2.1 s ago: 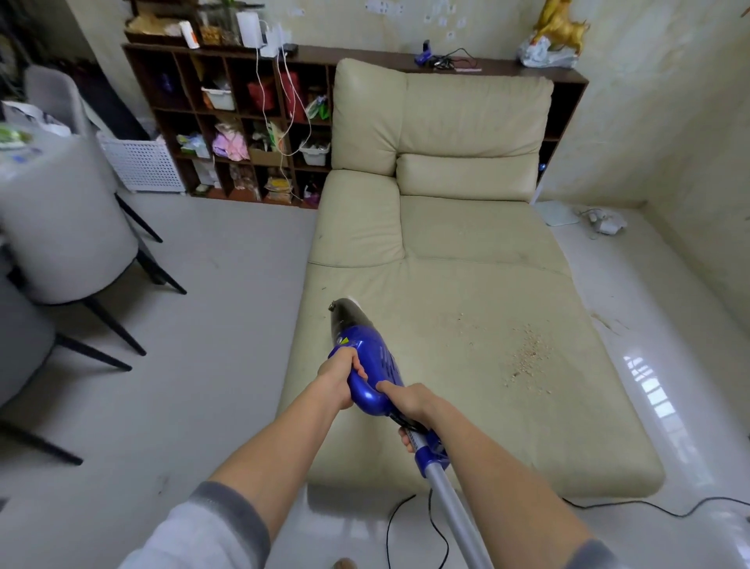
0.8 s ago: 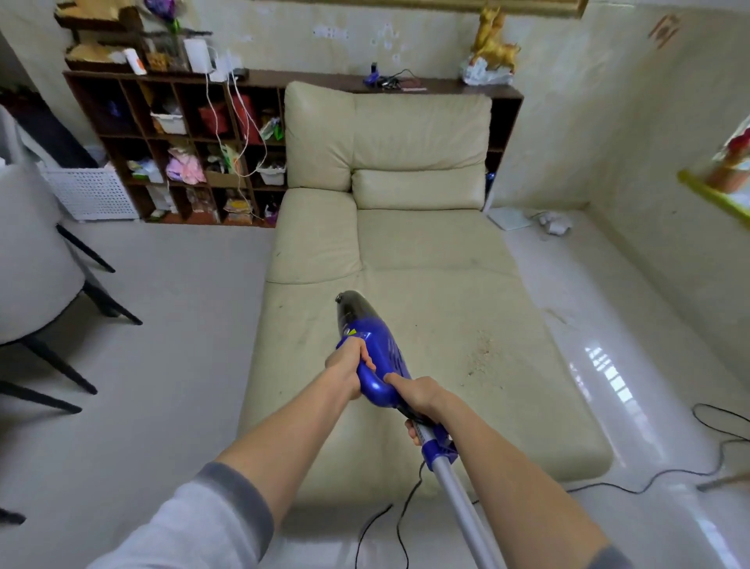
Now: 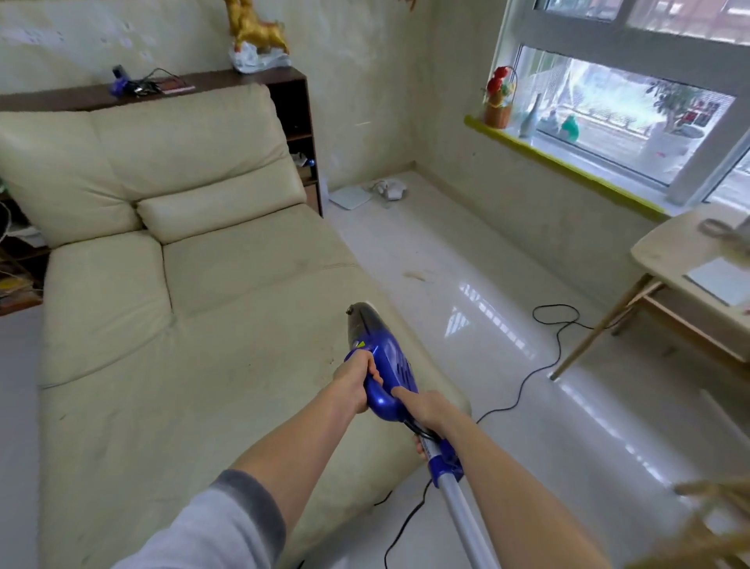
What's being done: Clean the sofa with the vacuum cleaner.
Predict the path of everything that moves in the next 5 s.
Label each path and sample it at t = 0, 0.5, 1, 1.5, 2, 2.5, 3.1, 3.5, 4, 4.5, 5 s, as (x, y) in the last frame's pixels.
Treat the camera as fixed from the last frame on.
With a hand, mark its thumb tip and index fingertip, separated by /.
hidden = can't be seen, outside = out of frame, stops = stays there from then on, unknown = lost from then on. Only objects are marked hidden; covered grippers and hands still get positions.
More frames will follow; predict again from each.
blue corded stick vacuum cleaner: (390, 380) (381, 382) (332, 404) (295, 426) (259, 444) (214, 471) (165, 506) (96, 545) outside outside (104, 564)
left hand: (373, 371)/(368, 370) (367, 374)/(363, 370) (315, 397)/(311, 394) (278, 419)/(273, 414) (242, 437)/(235, 434) (196, 466)/(184, 465) (148, 503)/(135, 501) (76, 546)/(58, 548) outside outside outside
right hand: (392, 394)/(409, 417) (385, 395)/(399, 421) (334, 418)/(353, 443) (299, 440)/(319, 467) (263, 458)/(285, 486) (221, 484)/(244, 514) (171, 523)/(202, 544) (102, 568)/outside outside outside outside

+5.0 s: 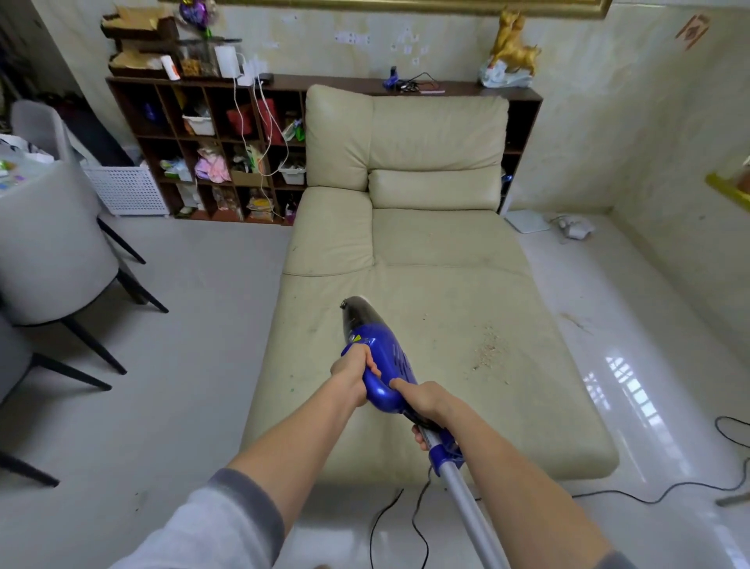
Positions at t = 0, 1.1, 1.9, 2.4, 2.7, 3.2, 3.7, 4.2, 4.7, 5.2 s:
blue corded stick vacuum cleaner: (388, 373) (641, 400) (588, 394) (536, 390) (506, 387) (470, 382) (429, 378) (396, 383) (354, 392) (323, 402)
left hand: (371, 368)/(367, 363) (620, 386)/(622, 382) (571, 383)/(573, 378) (517, 379)/(517, 374) (488, 377)/(488, 372) (453, 374)/(451, 367) (413, 374)/(409, 367) (380, 380)/(376, 374) (338, 391)/(334, 384) (306, 403)/(301, 396)
right hand: (392, 387)/(408, 412) (648, 414)/(654, 444) (591, 406)/(598, 436) (539, 404)/(549, 434) (511, 401)/(524, 429) (475, 395)/(487, 422) (434, 393)/(447, 418) (402, 396)/(417, 421) (362, 406)/(377, 428) (329, 414)/(348, 437)

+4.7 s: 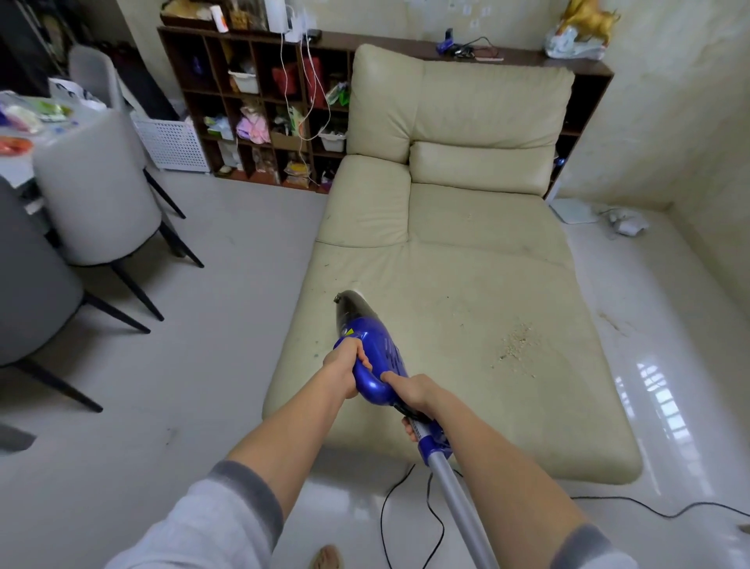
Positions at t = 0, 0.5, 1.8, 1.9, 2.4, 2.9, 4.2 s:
blue corded stick vacuum cleaner: (379, 366) (347, 372) (605, 404) (627, 411) (664, 428) (621, 415) (517, 392)
left hand: (363, 363)/(360, 356) (330, 370)/(326, 364) (583, 387)/(587, 383) (606, 394)/(609, 388) (646, 409)/(654, 405) (603, 400)/(608, 395) (499, 379)/(500, 373)
right hand: (385, 381)/(399, 404) (352, 384)/(368, 409) (608, 420)/(614, 455) (628, 426)/(631, 462) (666, 438)/(661, 470) (620, 428)/(620, 460) (520, 405)/(527, 439)

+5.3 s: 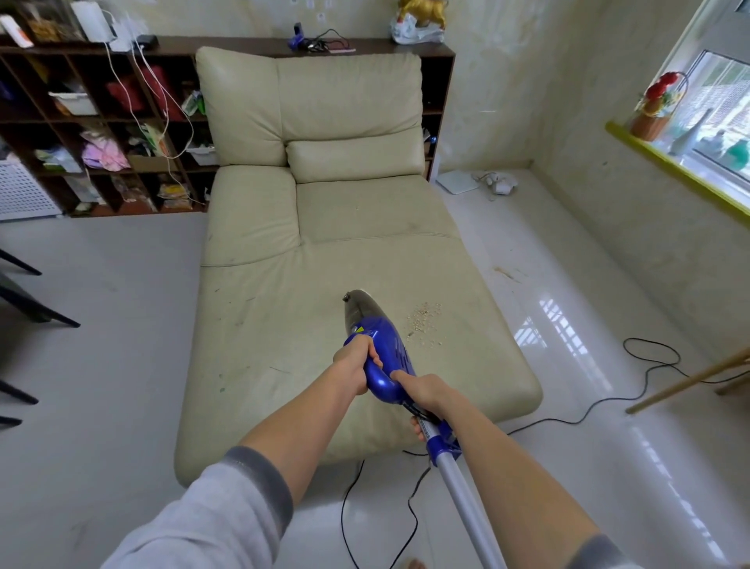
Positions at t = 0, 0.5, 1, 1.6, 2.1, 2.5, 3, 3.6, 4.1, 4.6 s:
blue corded stick vacuum cleaner: (388, 365) (334, 365) (271, 385) (243, 403) (298, 397) (350, 392) (389, 389) (471, 363) (552, 366) (547, 366)
left hand: (373, 360)/(370, 354) (317, 363)/(312, 357) (252, 387)/(247, 381) (225, 403)/(225, 394) (280, 396)/(277, 389) (331, 391)/(327, 384) (373, 383)/(370, 377) (453, 353)/(454, 348) (537, 357)/(540, 353) (532, 358)/(534, 354)
right hand: (392, 377)/(408, 402) (339, 378)/(357, 401) (277, 397)/(299, 417) (247, 416)/(272, 440) (304, 411)/(326, 435) (356, 408)/(374, 431) (394, 403)/(410, 426) (474, 378)/(485, 403) (556, 380)/(559, 410) (550, 379)/(557, 408)

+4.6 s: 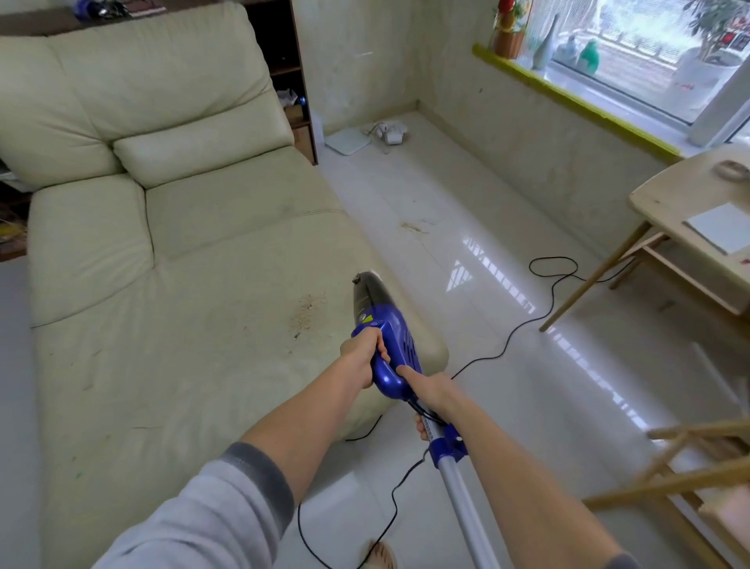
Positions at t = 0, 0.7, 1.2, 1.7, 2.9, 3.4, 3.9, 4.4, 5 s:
blue corded stick vacuum cleaner: (396, 355) (339, 396) (288, 429) (252, 444) (253, 434) (203, 473) (132, 506) (137, 497) (127, 499)
left hand: (383, 350)/(382, 346) (323, 385)/(320, 385) (270, 424)/(263, 421) (232, 438)/(223, 439) (235, 433)/(229, 426) (181, 474)/(173, 468) (111, 508)/(99, 505) (117, 499)/(105, 495) (108, 499)/(95, 497)
right hand: (399, 372)/(412, 399) (339, 412)/(360, 437) (289, 447)/(319, 466) (253, 463)/(287, 482) (256, 452)/(285, 475) (205, 492)/(245, 505) (135, 529)/(183, 540) (141, 519)/(186, 528) (130, 520)/(175, 533)

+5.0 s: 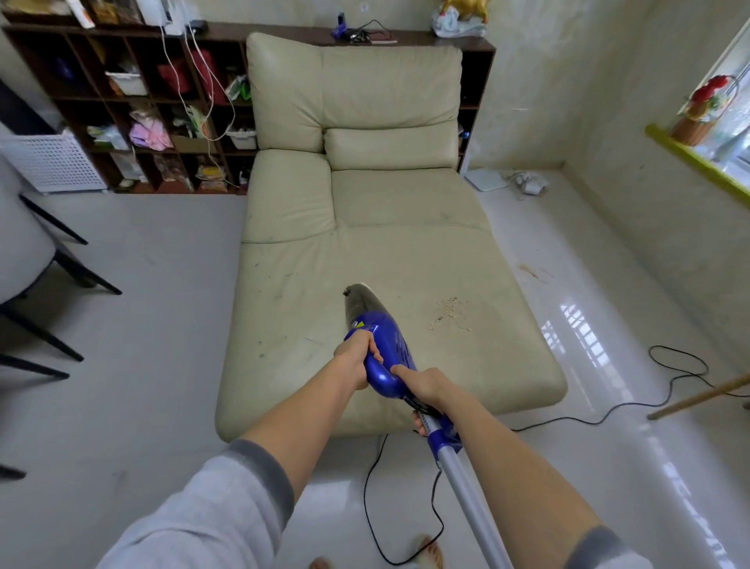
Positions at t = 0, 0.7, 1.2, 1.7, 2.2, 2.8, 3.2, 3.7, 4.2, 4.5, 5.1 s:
blue corded stick vacuum cleaner: (389, 359) (289, 376) (249, 395) (303, 371) (484, 359) (590, 368) (595, 379) (604, 399) (559, 384) (543, 387) (510, 387)
left hand: (374, 355)/(372, 348) (272, 376)/(266, 370) (233, 396)/(229, 390) (286, 369)/(282, 363) (464, 352)/(467, 348) (572, 357)/(575, 354) (579, 370)/(583, 367) (587, 388)/(590, 384) (540, 371)/(545, 369) (525, 375)/(527, 373) (493, 378)/(494, 374)
right hand: (394, 372)/(409, 397) (294, 389)/(316, 411) (254, 410)/(281, 425) (309, 387)/(332, 408) (490, 374)/(503, 403) (594, 380)/(598, 409) (601, 393)/(605, 422) (611, 414)/(612, 445) (566, 397)/(569, 425) (550, 401)/(556, 428) (516, 400)/(524, 427)

